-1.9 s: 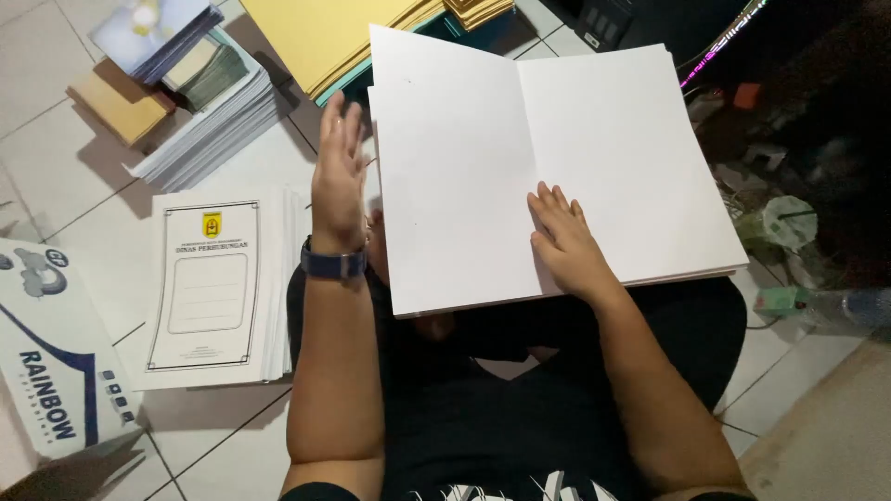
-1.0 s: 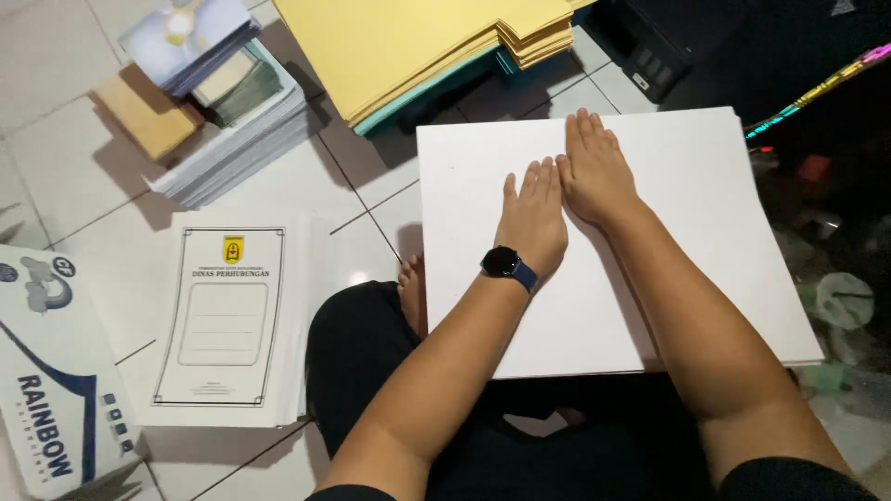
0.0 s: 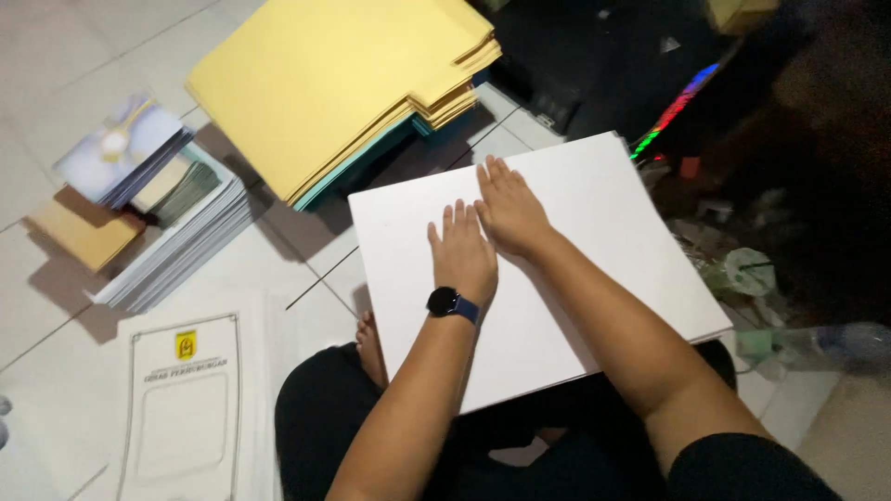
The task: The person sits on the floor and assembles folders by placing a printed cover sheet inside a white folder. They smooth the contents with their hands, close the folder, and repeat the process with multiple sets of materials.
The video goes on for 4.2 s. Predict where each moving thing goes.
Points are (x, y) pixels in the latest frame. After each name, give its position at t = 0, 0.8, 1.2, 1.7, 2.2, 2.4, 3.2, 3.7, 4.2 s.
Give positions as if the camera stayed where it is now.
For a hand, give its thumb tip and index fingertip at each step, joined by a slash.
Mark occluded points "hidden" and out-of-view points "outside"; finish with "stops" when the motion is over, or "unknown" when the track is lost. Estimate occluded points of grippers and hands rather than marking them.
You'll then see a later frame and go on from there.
white folder with printed cover: (526, 264) (508, 263) (496, 270) (498, 270) (498, 270) (500, 273) (501, 265) (500, 262) (509, 267)
left hand: (482, 239)/(472, 207) (560, 334)/(544, 293) (510, 184)/(492, 159) (524, 255)/(510, 222) (490, 280)/(486, 243) (490, 278)/(487, 242) (558, 309)/(534, 259) (523, 202)/(511, 172) (539, 233)/(515, 199)
right hand: (475, 201)/(479, 169) (600, 273)/(623, 239) (608, 261)/(627, 228) (609, 271)/(627, 237) (532, 286)/(518, 247) (501, 231)/(490, 199) (609, 281)/(631, 242) (600, 280)/(605, 241) (599, 280)/(602, 242)

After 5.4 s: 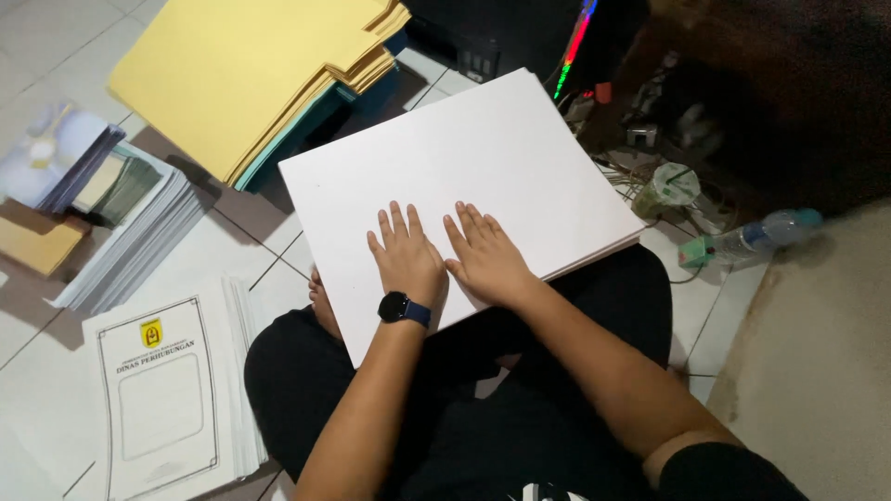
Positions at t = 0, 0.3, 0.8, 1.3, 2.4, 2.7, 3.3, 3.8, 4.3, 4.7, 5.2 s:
white folder with printed cover: (160, 397) (160, 397) (160, 397) (166, 393) (37, 336) (368, 179) (531, 172) (526, 171) stops
left hand: (419, 241)/(410, 208) (421, 243)/(410, 208) (318, 276)/(317, 264) (163, 434)/(109, 468) outside (318, 285)/(317, 283) (471, 222)/(460, 195) (484, 240)/(457, 194) stops
right hand: (444, 260)/(447, 219) (408, 197)/(420, 156) (336, 248)/(349, 205) (241, 493)/(211, 458) (224, 397)/(229, 333) (498, 219)/(492, 192) (623, 199)/(621, 164) (619, 199)/(616, 166) stops

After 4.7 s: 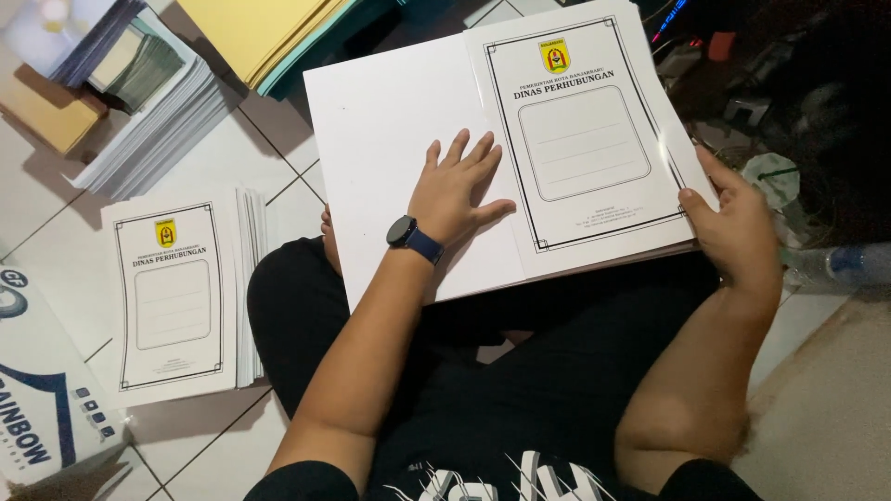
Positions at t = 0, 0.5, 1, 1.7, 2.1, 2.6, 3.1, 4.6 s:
white folder with printed cover: (582, 136) (579, 132) (597, 121) (495, 170) (489, 163) (489, 151) (491, 165) (493, 165)
left hand: (514, 206)/(501, 148) (512, 206)/(499, 148) (505, 193)/(502, 154) (140, 209)/(171, 153) (474, 141)/(461, 106) (452, 145)/(459, 96) (466, 55)/(461, 33) (462, 92)/(447, 59)
right hand: (686, 192)/(699, 150) (685, 194)/(698, 149) (856, 164)/(743, 96) (478, 229)/(480, 190) (487, 216)/(475, 190) (465, 93)/(467, 48) (487, 255)/(481, 185) (485, 141)/(482, 100)

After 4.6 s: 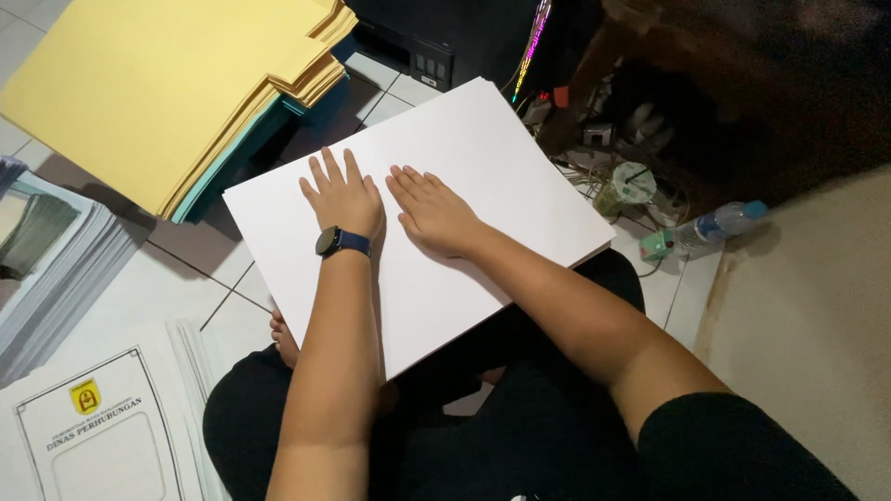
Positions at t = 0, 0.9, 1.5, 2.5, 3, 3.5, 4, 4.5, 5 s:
left hand: (368, 179)/(347, 155) (357, 173)/(337, 153) (461, 270)/(438, 235) (418, 217)/(391, 194) (388, 233)/(383, 198) (375, 235)/(366, 198) (376, 235)/(367, 200) (388, 221)/(368, 199) (466, 265)/(432, 236)
right hand: (401, 214)/(388, 181) (487, 157)/(497, 128) (502, 197)/(510, 164) (499, 201)/(507, 168) (443, 288)/(430, 252) (422, 258)/(412, 222) (359, 163)/(357, 132) (456, 298)/(458, 251) (504, 212)/(517, 182)

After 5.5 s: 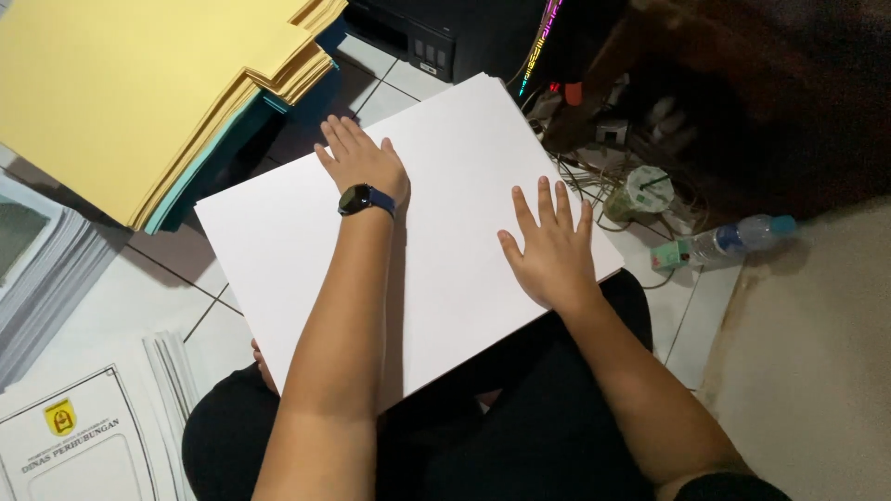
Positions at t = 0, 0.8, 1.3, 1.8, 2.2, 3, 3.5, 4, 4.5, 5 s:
white folder with printed cover: (404, 244) (400, 248) (405, 259) (397, 262) (408, 252) (419, 254) (424, 245) (417, 251) (416, 242) (396, 261)
left hand: (383, 140)/(346, 124) (355, 251)/(347, 211) (353, 254)/(339, 217) (436, 272)/(413, 225) (382, 169)/(361, 134) (421, 314)/(400, 270) (399, 421)/(383, 352) (320, 368)/(275, 337) (277, 318)/(228, 295) (129, 455)/(113, 444)
right hand: (500, 230)/(516, 194) (418, 273)/(400, 237) (380, 159)/(392, 124) (487, 206)/(510, 163) (491, 199)/(513, 156) (442, 380)/(424, 312) (349, 177)/(351, 135) (357, 168)/(368, 128) (501, 158)/(517, 137) outside

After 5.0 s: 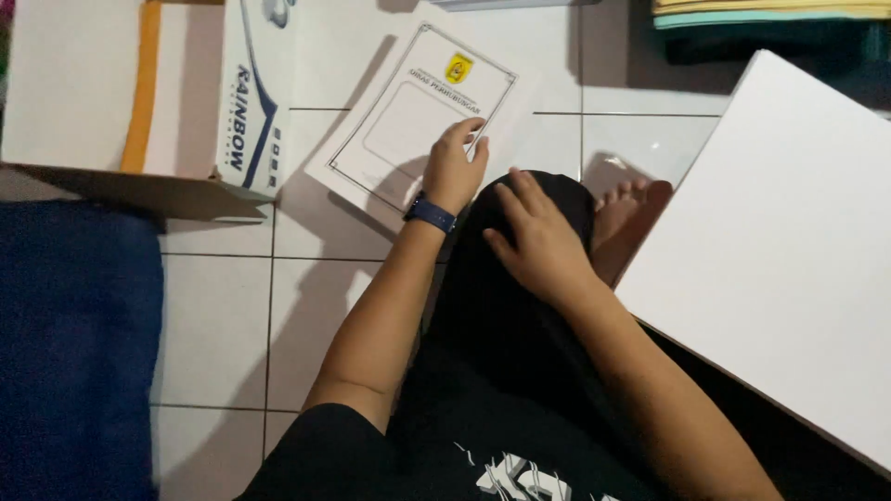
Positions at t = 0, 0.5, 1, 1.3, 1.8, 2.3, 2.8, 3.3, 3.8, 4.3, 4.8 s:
white folder with printed cover: (420, 125) (422, 126) (436, 80) (683, 49) outside outside outside outside outside outside outside
left hand: (483, 138)/(483, 120) (367, 143)/(335, 140) (339, 120)/(330, 110) (530, 149)/(521, 128) (850, 279)/(880, 259) (866, 327)/(886, 279) (856, 318)/(881, 265) (847, 331)/(888, 264) (837, 334)/(875, 282) (830, 332)/(868, 282) (847, 317)/(870, 278)
right hand: (486, 234)/(496, 186) (408, 256)/(404, 207) (428, 220)/(448, 174) (734, 248)/(762, 204) outside outside outside outside outside outside outside

